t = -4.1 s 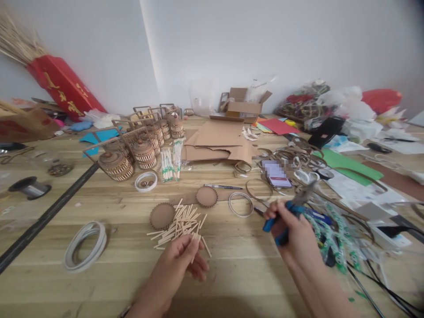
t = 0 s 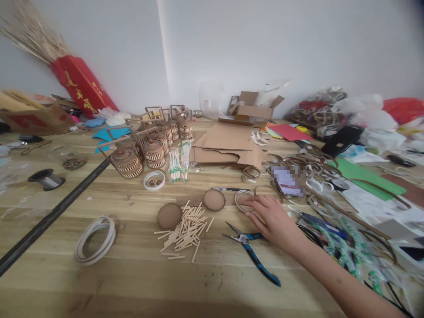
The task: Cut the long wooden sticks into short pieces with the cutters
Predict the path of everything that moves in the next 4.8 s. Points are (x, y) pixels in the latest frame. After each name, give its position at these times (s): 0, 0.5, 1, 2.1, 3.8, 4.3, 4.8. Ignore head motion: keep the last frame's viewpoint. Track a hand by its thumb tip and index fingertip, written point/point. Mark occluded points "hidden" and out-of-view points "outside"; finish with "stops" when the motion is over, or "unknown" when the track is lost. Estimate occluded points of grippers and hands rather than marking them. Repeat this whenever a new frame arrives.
right hand: (248, 211)/(242, 206) (241, 234)/(238, 230) (240, 219)/(236, 232) (267, 213)/(261, 218) unknown

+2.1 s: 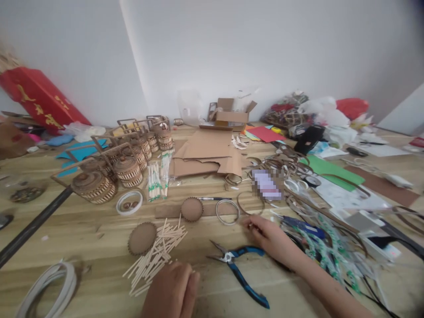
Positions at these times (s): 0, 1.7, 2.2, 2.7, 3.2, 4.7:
long wooden stick: hidden hidden hidden (146, 268) (192, 276) (196, 236)
long wooden stick: hidden hidden hidden (147, 270) (190, 275) (253, 227)
clear and green plastic wrapper: hidden (180, 277) (186, 284) hidden hidden hidden
left hand: (192, 275)/(189, 287) (159, 247)/(167, 247) (162, 250)/(175, 244) (107, 256)/(114, 252) (174, 241)/(177, 245) (211, 258)/(215, 272)

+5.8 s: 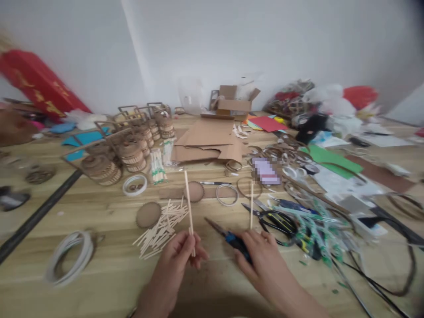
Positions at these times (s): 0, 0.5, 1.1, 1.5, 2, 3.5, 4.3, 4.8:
blue-handled pliers: (232, 238) (225, 266) (215, 279) (214, 272) (216, 267) (217, 268) (201, 244) (202, 238)
long wooden stick: (189, 210) (199, 223) (213, 230) (215, 229) (217, 228) (221, 227) (223, 214) (226, 221)
short wooden piece: (191, 241) (194, 255) (203, 262) (205, 260) (207, 258) (207, 258) hidden hidden
left hand: (200, 233)/(200, 242) (202, 245)/(205, 253) (213, 260)/(217, 278) (214, 258)/(218, 278) (215, 256)/(220, 279) (209, 254)/(211, 275) (194, 249)/(198, 259) (189, 250)/(196, 252)
right hand: (237, 247)/(231, 239) (244, 285)/(232, 277) (238, 298)/(221, 283) (238, 295)/(221, 281) (237, 294)/(224, 283) (228, 289)/(222, 281) (211, 240)/(206, 234) (208, 237)/(210, 236)

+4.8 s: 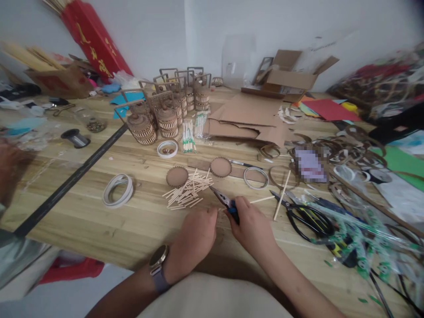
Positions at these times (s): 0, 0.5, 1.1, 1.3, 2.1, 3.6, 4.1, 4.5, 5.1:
blue-handled pliers: (231, 208) (247, 205) (235, 213) (239, 211) (258, 234) (247, 237) (247, 236) (245, 233) (237, 212)
long wooden stick: (252, 202) (255, 199) (244, 199) (224, 190) (229, 204) (243, 215) (242, 216) (240, 211) (234, 211)
short wooden piece: hidden (215, 206) hidden hidden (221, 218) (230, 228) (229, 226) (227, 222) hidden
left hand: (210, 215)/(215, 219) (222, 205)/(218, 219) (239, 219)/(230, 229) (233, 205)/(229, 214) (233, 215)/(230, 223) (243, 227)/(236, 242) (237, 224)/(233, 241) (232, 219)/(229, 234) (212, 218)/(215, 223)
right hand: (229, 211)/(232, 210) (235, 208)/(237, 212) (231, 218)/(220, 203) (226, 219)/(225, 195) (259, 253)/(249, 245) (250, 257)/(241, 247) (249, 257)/(238, 245) (243, 251)/(235, 241) (232, 213)/(234, 212)

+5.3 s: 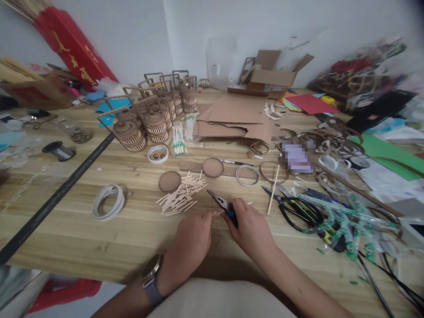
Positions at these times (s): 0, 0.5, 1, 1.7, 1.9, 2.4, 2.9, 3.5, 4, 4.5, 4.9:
blue-handled pliers: (229, 210) (233, 205) (233, 212) (229, 215) (226, 215) (255, 230) (242, 233) (243, 234) (241, 235) (240, 232) (248, 211)
long wooden stick: (228, 210) (225, 212) (224, 222) (218, 207) (219, 208) (218, 212) (228, 223) (230, 221) (231, 222) (230, 219) (222, 212)
short wooden piece: hidden hidden hidden hidden hidden (212, 219) (220, 230) (222, 228) (222, 226) (216, 221) (212, 217)
left hand: (204, 220)/(209, 224) (214, 217)/(212, 229) (232, 213)/(226, 228) (226, 209)/(224, 216) (230, 209)/(229, 217) (225, 215)/(222, 221) (236, 227)/(233, 239) (236, 226)/(232, 242) (231, 224)/(229, 242) (230, 222)/(224, 239) (213, 218)/(213, 229)
right hand: (225, 212)/(229, 213) (228, 207)/(232, 210) (229, 219)/(221, 212) (219, 226)/(218, 198) (221, 224)/(217, 199) (249, 241)/(243, 238) (241, 249)/(235, 246) (243, 251)/(238, 245) (241, 252)/(233, 244) (238, 248)/(232, 242) (239, 214)/(235, 211)

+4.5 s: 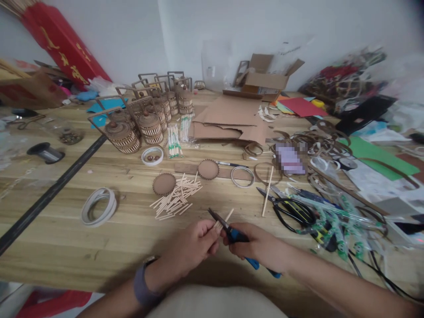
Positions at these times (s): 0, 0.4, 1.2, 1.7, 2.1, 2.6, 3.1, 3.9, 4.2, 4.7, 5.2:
blue-handled pliers: (235, 235) (242, 213) (234, 207) (223, 211) (269, 195) (260, 199) (236, 202) (227, 223) (216, 222) (226, 208) (225, 212)
long wooden stick: (225, 222) (217, 215) (222, 213) (213, 228) hidden hidden hidden hidden hidden hidden hidden
long wooden stick: (267, 191) (267, 191) (267, 191) (267, 191) (269, 191) (250, 184) (227, 191) (203, 185) (200, 180) (202, 181) (203, 183)
short wooden piece: (211, 224) (207, 220) (201, 210) (211, 222) (211, 217) (212, 212) (221, 222) (209, 212) (207, 208) (207, 204) (209, 208)
left hand: (225, 225)/(219, 242) (208, 221)/(208, 232) (212, 207)/(208, 221) (224, 220)/(218, 232) (184, 203)/(188, 206) (216, 213)/(220, 218) (229, 215)/(230, 225) (214, 208)/(215, 220) (214, 206)/(216, 218) (217, 198)/(218, 204) (220, 206)/(221, 213)
right hand: (233, 252)/(227, 245) (234, 217)/(230, 213) (223, 212)/(225, 215) (219, 226)/(216, 213) (267, 199)/(269, 198) (246, 195)/(246, 199) (223, 207)/(225, 205) (214, 221)/(214, 228) (216, 237)/(210, 232) (215, 217)/(218, 201) (217, 222)/(218, 207)

